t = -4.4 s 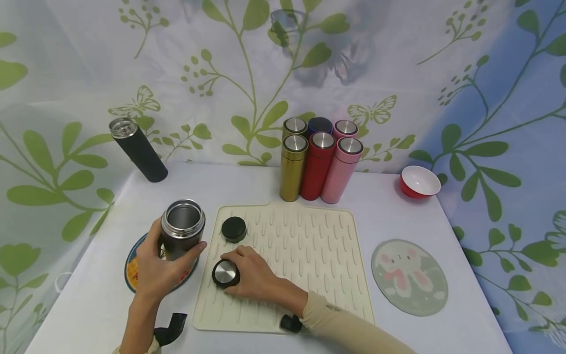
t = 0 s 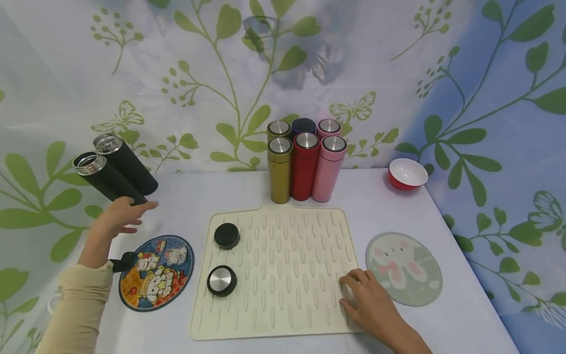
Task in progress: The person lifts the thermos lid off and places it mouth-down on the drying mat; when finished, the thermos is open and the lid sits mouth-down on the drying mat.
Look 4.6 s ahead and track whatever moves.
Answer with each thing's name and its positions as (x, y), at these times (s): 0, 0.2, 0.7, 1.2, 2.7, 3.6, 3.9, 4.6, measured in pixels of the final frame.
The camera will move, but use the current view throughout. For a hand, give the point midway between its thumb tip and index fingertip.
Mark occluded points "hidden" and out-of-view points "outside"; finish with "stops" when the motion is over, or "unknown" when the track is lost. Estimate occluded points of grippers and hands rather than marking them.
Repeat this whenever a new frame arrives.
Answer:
gold thermos body: (279, 179) (279, 179) (279, 179) (279, 179) (278, 183) (249, 190) (242, 206) (239, 234)
gold lid with steel top: (279, 148) (279, 148) (279, 148) (279, 148) (277, 158) (229, 153) (240, 170) (283, 229)
left hand: (144, 202) (169, 194) (219, 176) (252, 170) (283, 173) (249, 173) (249, 190) (267, 233)
right hand: (345, 294) (345, 294) (345, 294) (346, 291) (346, 292) (346, 292) (345, 291) (320, 263)

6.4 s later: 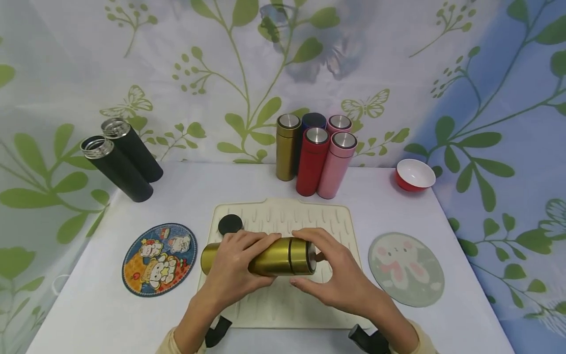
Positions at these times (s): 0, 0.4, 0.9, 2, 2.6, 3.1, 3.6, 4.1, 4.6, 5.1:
gold thermos body: (247, 258) (252, 253) (250, 250) (250, 251) (246, 255) (251, 261) (240, 243) (201, 230) (197, 229) (179, 227)
gold lid with steel top: (302, 256) (308, 254) (306, 251) (306, 252) (304, 252) (308, 258) (325, 243) (295, 237) (273, 234) (264, 225)
left hand: (282, 258) (287, 257) (285, 253) (284, 253) (282, 256) (285, 261) (253, 244) (213, 230) (208, 229) (187, 226)
right hand: (295, 257) (298, 253) (302, 244) (299, 251) (298, 262) (308, 267) (321, 247) (296, 239) (272, 234) (264, 225)

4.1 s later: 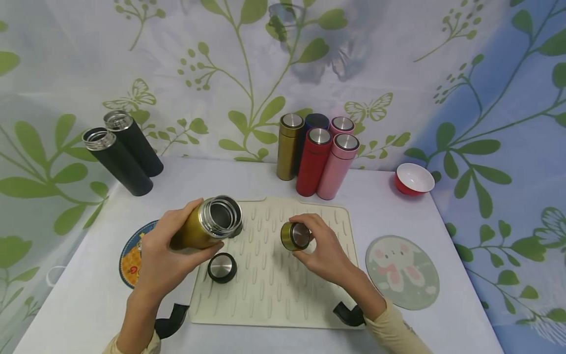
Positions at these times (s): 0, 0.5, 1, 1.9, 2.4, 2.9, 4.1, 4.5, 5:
gold thermos body: (203, 225) (199, 225) (180, 221) (168, 194) (167, 164) (162, 150) stops
gold lid with steel top: (295, 236) (273, 233) (263, 224) stops
left hand: (215, 226) (209, 225) (188, 221) (169, 182) (166, 155) (157, 139) (154, 138) (152, 141) (174, 164)
right hand: (296, 238) (272, 233) (263, 224) (294, 233) (330, 272) (346, 300) stops

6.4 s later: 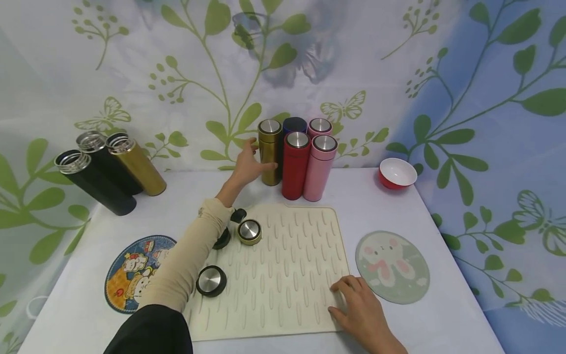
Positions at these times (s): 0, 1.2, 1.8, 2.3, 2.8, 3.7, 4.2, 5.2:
gold thermos body: (271, 161) (267, 167) (248, 177) (244, 200) (240, 216) (239, 236) (242, 255) (234, 260)
gold lid with steel top: (270, 130) (262, 140) (230, 133) (233, 158) (247, 179) (280, 231) (297, 259) (292, 269)
left hand: (269, 149) (271, 153) (248, 152) (247, 177) (252, 198) (270, 236) (278, 257) (272, 265)
right hand: (335, 303) (335, 305) (335, 305) (334, 303) (334, 303) (318, 278) (295, 263) (284, 272)

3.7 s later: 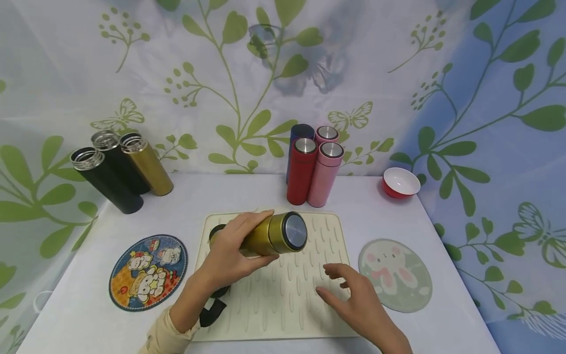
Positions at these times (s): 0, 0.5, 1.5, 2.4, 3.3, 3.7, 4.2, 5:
gold thermos body: (248, 236) (250, 255) (241, 259) (241, 270) (239, 269) (238, 267) (237, 267) (233, 265)
gold lid with steel top: (288, 232) (304, 260) (299, 270) (299, 276) (296, 272) (294, 270) stops
left hand: (278, 237) (285, 258) (279, 266) (278, 275) (276, 272) (275, 269) (274, 269) (269, 268)
right hand: (323, 280) (302, 264) (291, 273) (289, 275) (288, 268) (288, 270) (285, 270) (281, 276)

